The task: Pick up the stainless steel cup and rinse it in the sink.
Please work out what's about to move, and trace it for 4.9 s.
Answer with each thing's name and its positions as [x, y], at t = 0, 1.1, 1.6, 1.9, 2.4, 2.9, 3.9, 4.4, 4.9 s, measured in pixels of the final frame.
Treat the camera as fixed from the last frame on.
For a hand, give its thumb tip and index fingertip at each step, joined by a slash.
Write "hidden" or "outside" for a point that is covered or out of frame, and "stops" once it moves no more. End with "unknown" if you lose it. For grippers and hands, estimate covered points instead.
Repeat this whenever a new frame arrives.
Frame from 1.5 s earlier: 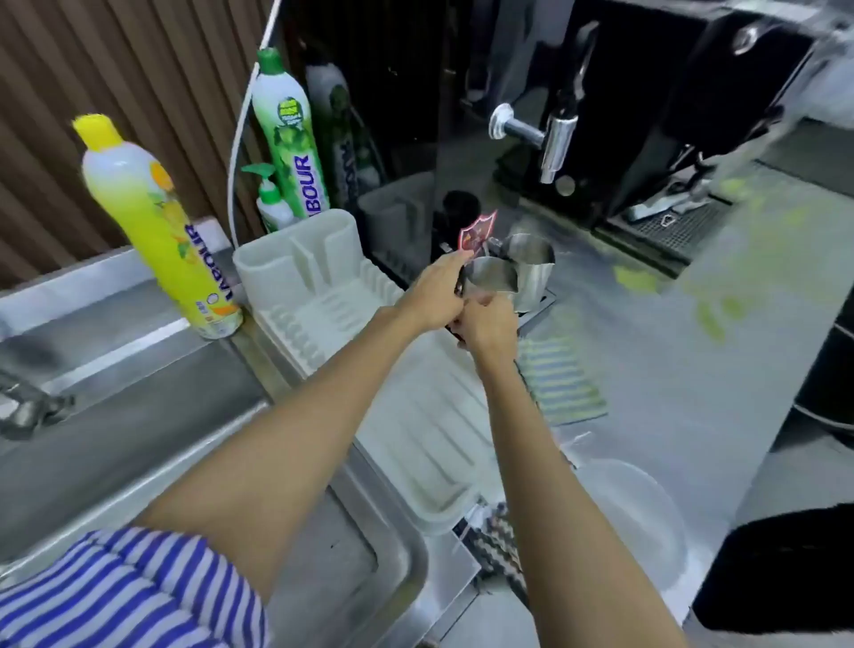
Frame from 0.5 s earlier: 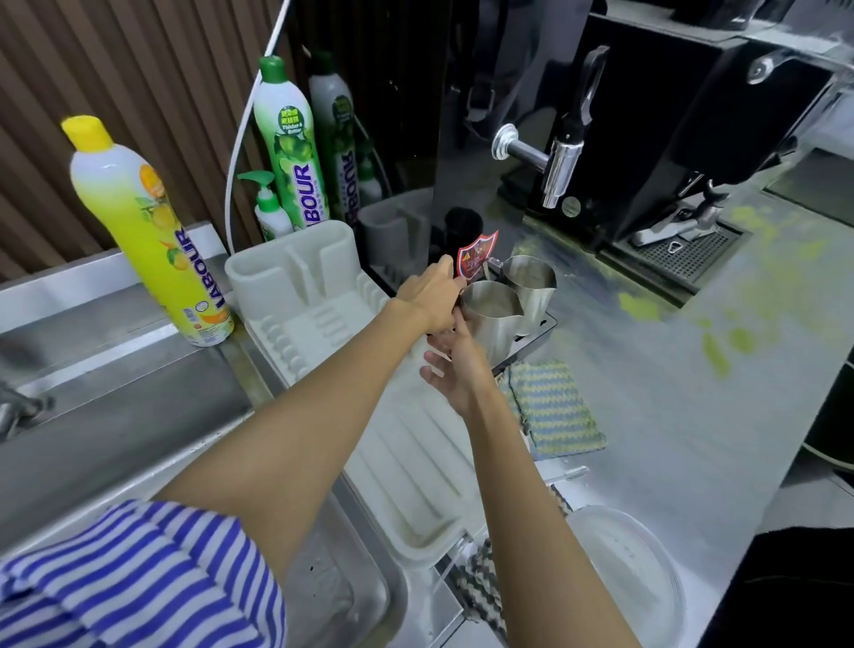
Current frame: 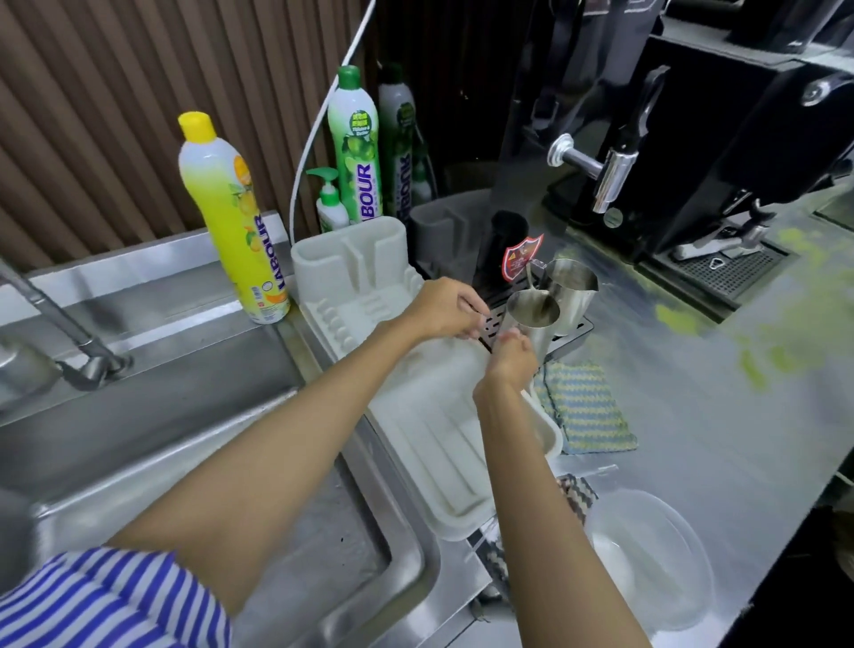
stainless steel cup with handle: [530, 322] [142, 387] [145, 379] [133, 389] [82, 429] [66, 426] [50, 436] [66, 413] [77, 449]
steel faucet lever handle: [73, 377] hidden hidden hidden [35, 382] stops
left hand: [476, 323]/[483, 316] [74, 378]/[47, 386] unknown
right hand: [505, 334]/[496, 326] [190, 377]/[183, 399] [190, 368]/[186, 386] [180, 375]/[174, 394] [116, 411]/[126, 423] [102, 411]/[107, 417] [106, 415]/[107, 427] [113, 393]/[103, 386] [106, 392]/[122, 406]

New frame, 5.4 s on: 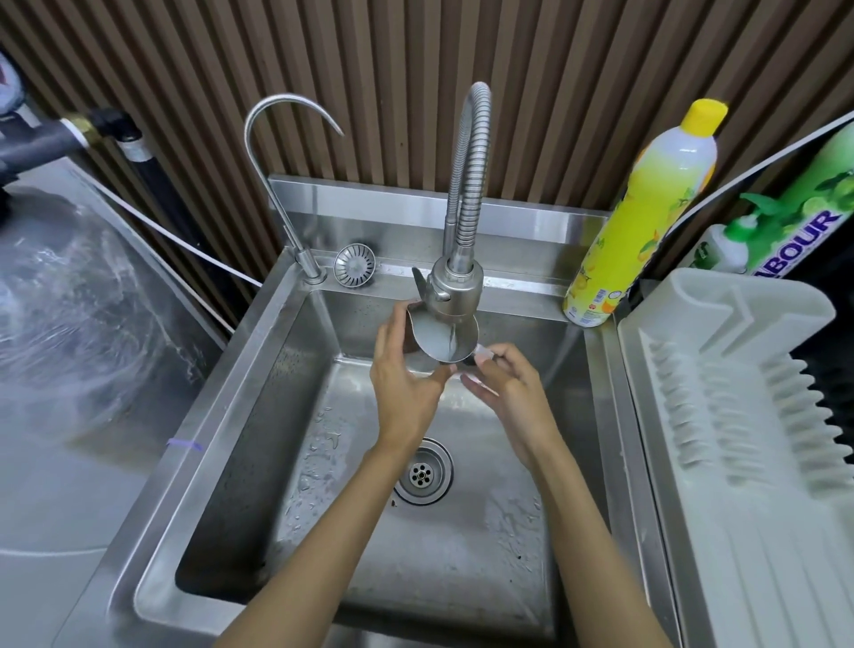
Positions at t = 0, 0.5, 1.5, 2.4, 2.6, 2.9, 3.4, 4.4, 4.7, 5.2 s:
stainless steel cup with handle: [442, 338] [461, 346] [445, 364] [450, 369] [450, 369] [454, 359] [450, 367] [458, 330] [443, 341] [462, 340]
left hand: [463, 366]/[418, 297] [484, 373]/[451, 338] [452, 322]/[484, 271] [461, 325]/[470, 263] [466, 326]/[473, 262] [459, 369]/[420, 255] [481, 384]/[432, 331] [493, 361]/[442, 304] [476, 366]/[432, 301] [491, 372]/[442, 317]
right hand: [474, 353]/[473, 362] [500, 340]/[505, 349] [494, 360]/[497, 370] [497, 362]/[501, 372] [498, 361]/[501, 372] [499, 357]/[500, 367] [492, 344]/[497, 353] [499, 331]/[498, 334] [485, 348]/[482, 362] [504, 334]/[516, 341]

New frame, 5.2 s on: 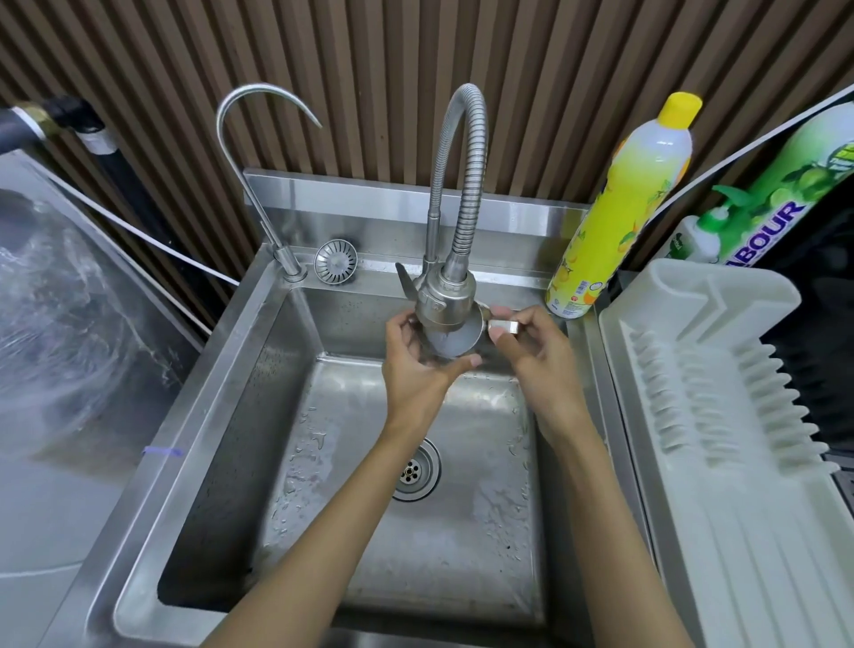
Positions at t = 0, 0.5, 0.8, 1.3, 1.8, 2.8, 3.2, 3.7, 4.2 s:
stainless steel cup with handle: [451, 334] [430, 363] [444, 338] [442, 375] [446, 336] [503, 346] [507, 317] [437, 342] [441, 377]
left hand: [480, 366]/[430, 312] [465, 356]/[411, 306] [471, 372]/[419, 313] [473, 368]/[404, 324] [476, 365]/[423, 304] [466, 404]/[438, 361] [468, 417]/[437, 373] [467, 372]/[424, 307] [472, 373]/[438, 341]
right hand: [492, 327]/[505, 334] [474, 335]/[483, 354] [482, 335]/[497, 347] [482, 343]/[493, 356] [487, 339]/[495, 351] [493, 368]/[485, 351] [503, 352]/[493, 345] [472, 356]/[483, 368] [481, 348]/[490, 367]

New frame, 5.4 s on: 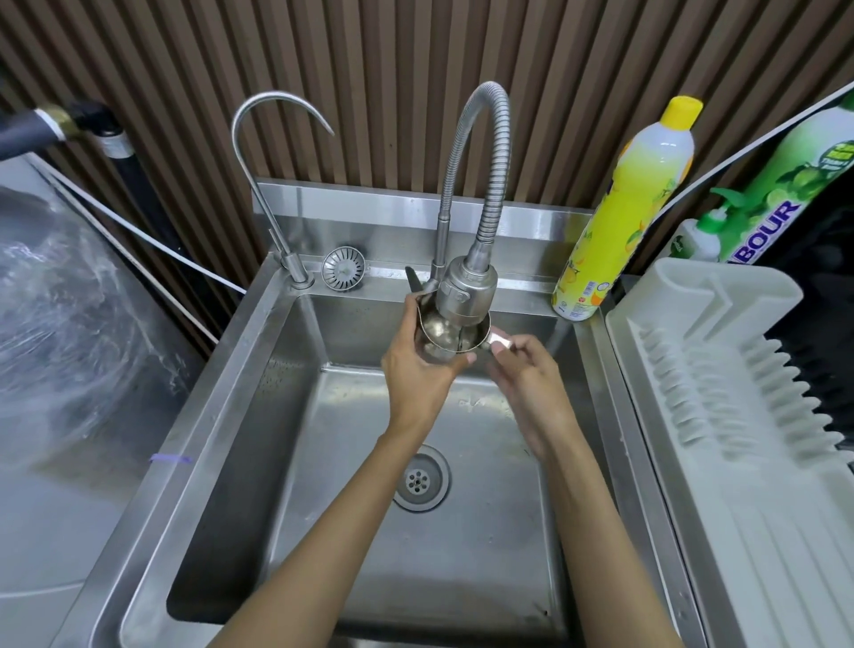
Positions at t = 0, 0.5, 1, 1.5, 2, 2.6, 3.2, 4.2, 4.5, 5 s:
stainless steel cup with handle: [451, 333] [467, 367] [450, 343] [450, 331] [456, 364] [443, 331] [455, 338] [448, 338] [452, 379] [440, 334]
left hand: [484, 357]/[432, 299] [495, 368]/[452, 338] [476, 370]/[428, 297] [487, 363]/[437, 301] [503, 361]/[447, 333] [474, 356]/[413, 286] [481, 362]/[429, 299] [473, 366]/[424, 295] [487, 367]/[447, 348] [467, 363]/[422, 295]
right hand: [489, 344]/[496, 353] [504, 341]/[515, 355] [483, 361]/[480, 371] [489, 352]/[489, 355] [495, 347]/[503, 363] [478, 348]/[477, 361] [485, 353]/[492, 360] [474, 363]/[474, 371] [485, 354]/[494, 372] [472, 353]/[481, 365]

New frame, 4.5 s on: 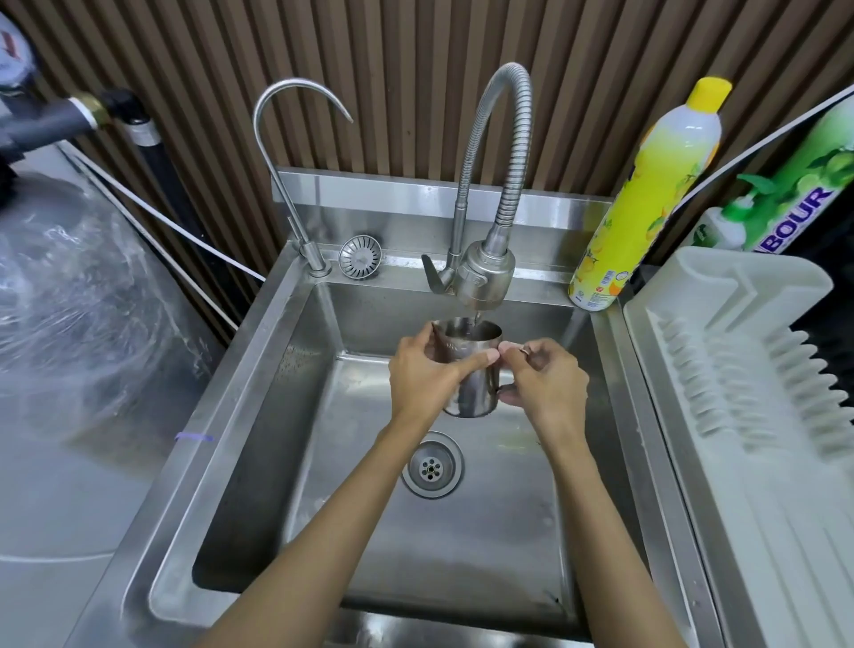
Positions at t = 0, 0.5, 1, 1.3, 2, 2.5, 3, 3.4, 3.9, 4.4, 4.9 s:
stainless steel cup with handle: [468, 365] [457, 319] [483, 341] [467, 308] [480, 322] [449, 344] [468, 320] [462, 342] [471, 315] [479, 349] [456, 310]
left hand: [504, 353]/[463, 335] [483, 349]/[440, 280] [499, 355]/[469, 329] [492, 336]/[439, 280] [500, 355]/[468, 302] [487, 339]/[440, 303] [495, 351]/[459, 299] [498, 334]/[453, 298] [495, 343]/[452, 289] [498, 343]/[466, 321] [496, 327]/[444, 275]
right hand: [502, 341]/[510, 358] [488, 339]/[497, 351] [520, 319]/[533, 328] [501, 320]/[512, 329] [521, 323]/[529, 328] [493, 331]/[499, 345] [508, 321]/[520, 328] [506, 327]/[514, 343] [508, 322]/[521, 327] [508, 319]/[525, 336] [494, 319]/[499, 331]

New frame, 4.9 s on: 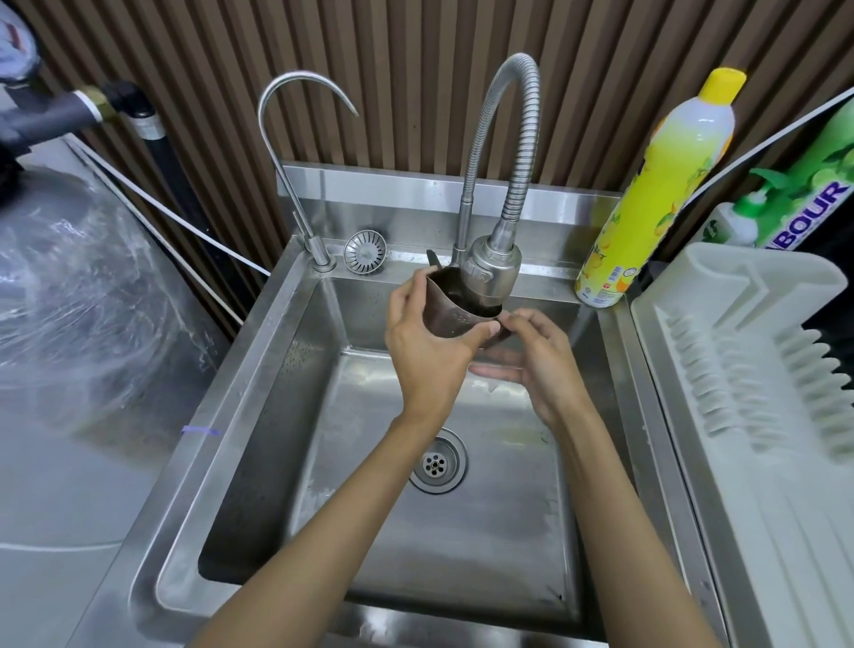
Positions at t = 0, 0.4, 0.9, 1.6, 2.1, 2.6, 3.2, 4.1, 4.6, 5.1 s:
stainless steel cup with handle: [460, 306] [492, 345] [465, 300] [477, 310] [457, 318] [473, 324] [485, 320] [484, 308] [460, 338] [481, 313]
left hand: [501, 324]/[448, 270] [513, 341]/[483, 317] [499, 329]/[453, 262] [503, 334]/[461, 288] [484, 347]/[455, 310] [465, 362]/[462, 355] [512, 356]/[463, 301] [522, 333]/[475, 288] [514, 334]/[450, 306] [516, 336]/[470, 283]
right hand: [499, 316]/[504, 327] [521, 310]/[537, 325] [499, 317]/[515, 323] [512, 307]/[527, 317] [495, 315]/[501, 326] [477, 332]/[470, 311] [520, 325]/[539, 334] [521, 309]/[537, 320] [499, 335]/[501, 349] [521, 312]/[533, 323]

